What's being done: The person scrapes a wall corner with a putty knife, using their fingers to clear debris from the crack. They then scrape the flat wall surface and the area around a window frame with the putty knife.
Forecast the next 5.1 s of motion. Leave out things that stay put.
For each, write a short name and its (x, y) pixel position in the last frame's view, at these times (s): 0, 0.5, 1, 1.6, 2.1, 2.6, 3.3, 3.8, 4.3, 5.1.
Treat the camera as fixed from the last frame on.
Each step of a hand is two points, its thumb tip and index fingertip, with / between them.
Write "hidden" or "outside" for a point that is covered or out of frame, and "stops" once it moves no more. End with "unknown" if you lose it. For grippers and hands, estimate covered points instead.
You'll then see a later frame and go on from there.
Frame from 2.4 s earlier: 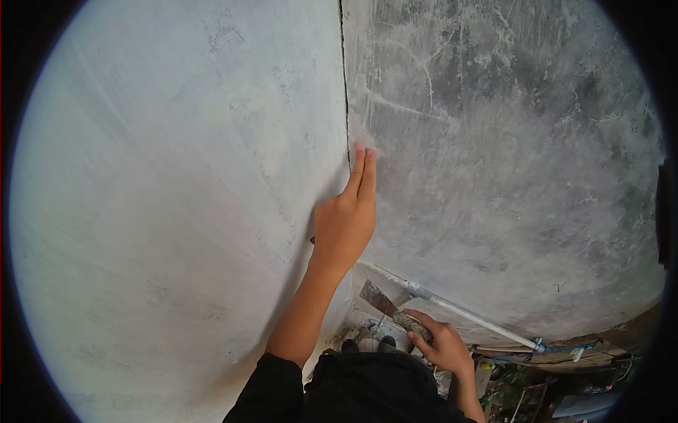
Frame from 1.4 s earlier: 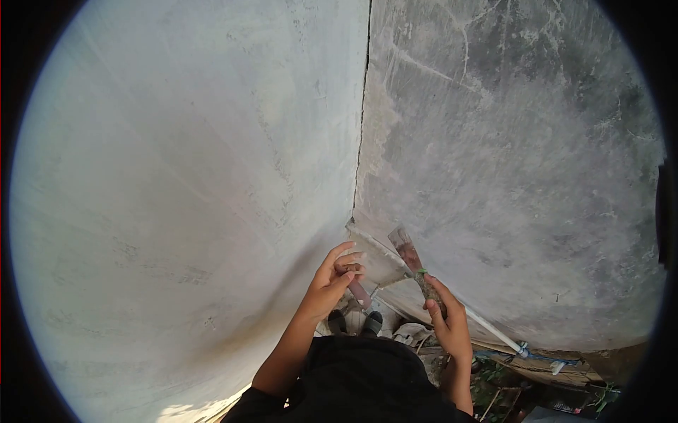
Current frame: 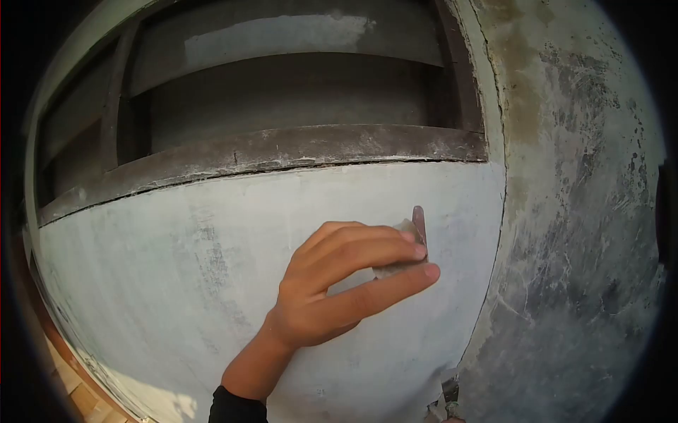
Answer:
putty knife with worn green handle: (452, 405) (433, 406) (453, 412) (462, 399) (485, 398) (492, 377) (489, 373) stops
curled piece of brown sandpaper: (408, 241) (369, 161) (343, 114) (354, 121) hidden hidden hidden hidden hidden hidden
left hand: (384, 204)/(412, 203) (369, 141)/(356, 97) (359, 127)/(347, 89) (439, 338)/(455, 312) (500, 389)/(489, 387) (506, 371)/(496, 366) stops
right hand: outside/(442, 421) outside outside outside/(468, 406) (479, 422)/(492, 404) (482, 401)/(498, 382) (475, 399)/(494, 378) (479, 398)/(497, 377) stops

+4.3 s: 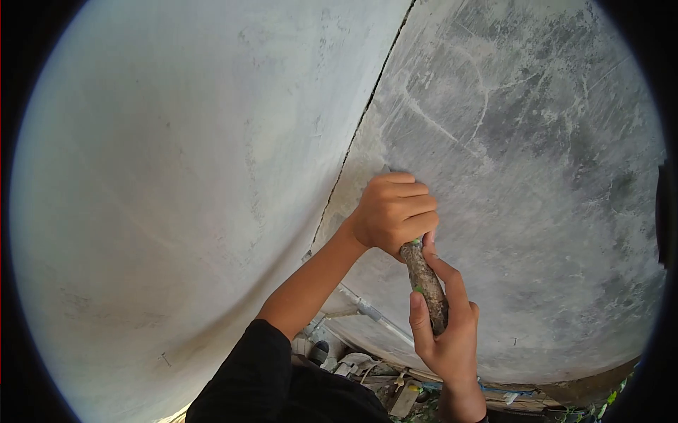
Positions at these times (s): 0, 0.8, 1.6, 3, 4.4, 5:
putty knife with worn green handle: (411, 246) (414, 244) (412, 246) (420, 235) (414, 227) (409, 220)
left hand: (428, 245)/(411, 231) (431, 244)/(415, 226) (429, 240)/(410, 223) (438, 228)/(414, 212) (432, 217)/(410, 206) (431, 218)/(410, 200)
right hand: (408, 303)/(428, 261) (414, 301)/(432, 258) (408, 303)/(426, 259) (416, 296)/(440, 243) (412, 289)/(435, 237) (406, 280)/(429, 228)

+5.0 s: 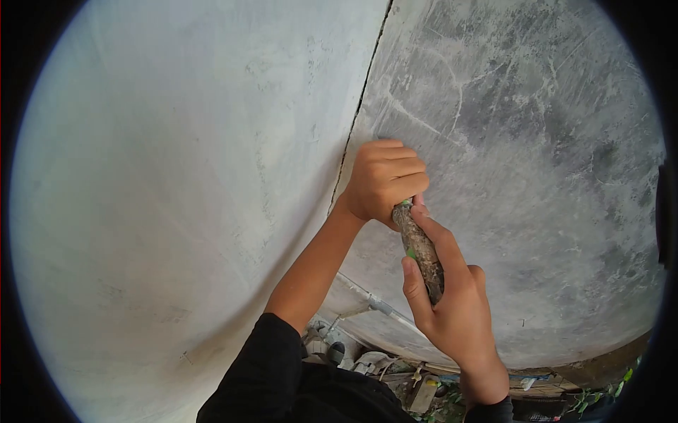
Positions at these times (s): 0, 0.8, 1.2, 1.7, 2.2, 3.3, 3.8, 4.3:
putty knife with worn green handle: (403, 208) (403, 201) (415, 178) (408, 175) (467, 255) (390, 103) (380, 129) (347, 125)
left hand: (424, 206)/(403, 191) (422, 192)/(398, 176) (431, 172)/(407, 163) (427, 173)/(399, 163) (476, 221)/(459, 224) (325, 283)/(343, 264) (291, 290)/(300, 293) (287, 287)/(294, 292)
right hand: (404, 261)/(419, 212) (409, 251)/(422, 207) (425, 235)/(434, 188) (409, 235)/(423, 183) (485, 265)/(483, 238) (359, 41)/(380, 99) (333, 73)/(359, 118) (334, 78)/(359, 118)

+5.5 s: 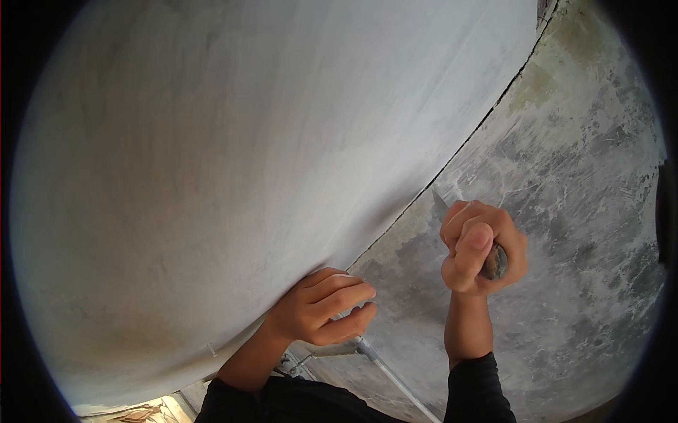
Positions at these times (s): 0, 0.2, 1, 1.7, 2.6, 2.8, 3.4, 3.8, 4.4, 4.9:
putty knife with worn green handle: (466, 231) (459, 222) (442, 335) (415, 371) (399, 376) (401, 377) (389, 384) (397, 384) (393, 389) (414, 395)
left hand: (358, 304)/(367, 308) (361, 308)/(369, 307) (353, 307)/(369, 304) (433, 281)/(456, 234) (325, 359)/(326, 340) (368, 312)/(390, 288) (382, 275)/(400, 254) (356, 306)/(365, 297) (388, 241)/(399, 236) (388, 237)/(390, 237)
right hand: (465, 212)/(458, 237) (462, 213)/(455, 233) (431, 331)/(429, 340) (405, 365)/(403, 373) (387, 367)/(391, 374) (388, 368)/(391, 376) (376, 376)/(380, 382) (385, 377)/(388, 383) (382, 382)/(387, 387) (406, 387)/(406, 393)

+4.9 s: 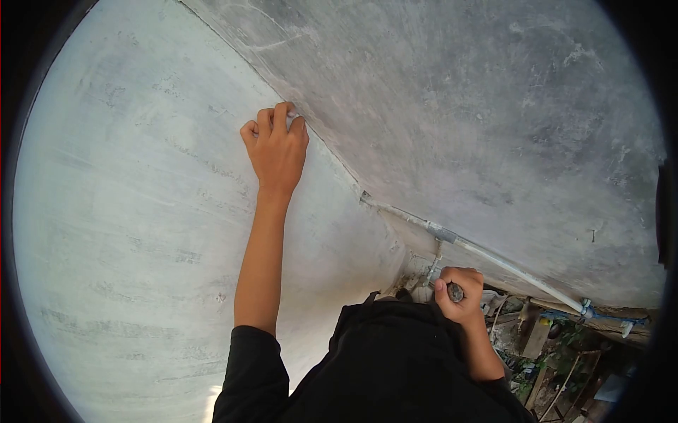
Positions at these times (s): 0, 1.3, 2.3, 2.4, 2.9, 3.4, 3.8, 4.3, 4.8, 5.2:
putty knife with worn green handle: (452, 290) (375, 237) (370, 257) (365, 258) (308, 294) (256, 276) (261, 248) (296, 299) (277, 312) (274, 313)
left hand: (298, 126)/(297, 125) (336, 245)/(332, 240) (217, 305)/(233, 302) (220, 305)/(235, 303) (252, 328)/(250, 305) (234, 341)/(244, 329) (222, 346)/(239, 339) (225, 336)/(229, 334) (235, 312)/(250, 296) (236, 306)/(261, 301)
right hand: (433, 281)/(441, 290) (346, 233)/(346, 229) (351, 252)/(361, 249) (348, 247)/(360, 249) (321, 299)/(312, 290) (262, 283)/(263, 266) (260, 276)/(263, 264) (299, 309)/(298, 299) (297, 318)/(298, 312) (294, 318)/(290, 312)

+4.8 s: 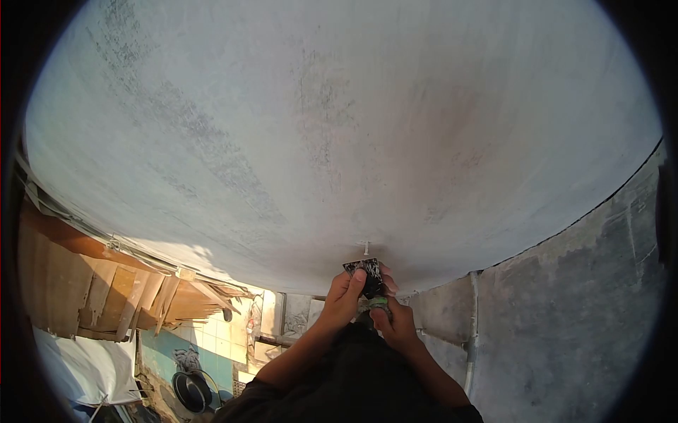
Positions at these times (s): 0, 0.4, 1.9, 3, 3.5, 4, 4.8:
putty knife with worn green handle: (375, 298) (372, 295) (431, 327) (161, 258) (54, 188) (99, 224) (84, 230)
left hand: (360, 270)/(383, 269) (362, 262)/(384, 282) (398, 281)/(401, 280) (166, 264)/(167, 258) (54, 197)/(50, 179) (97, 229)/(93, 211) (81, 246)/(76, 208)
right hand: (372, 310)/(374, 302) (372, 308)/(372, 298) (444, 341)/(441, 325) (258, 319)/(248, 270) (303, 318)/(305, 273) (291, 314)/(281, 262) (275, 324)/(259, 271)

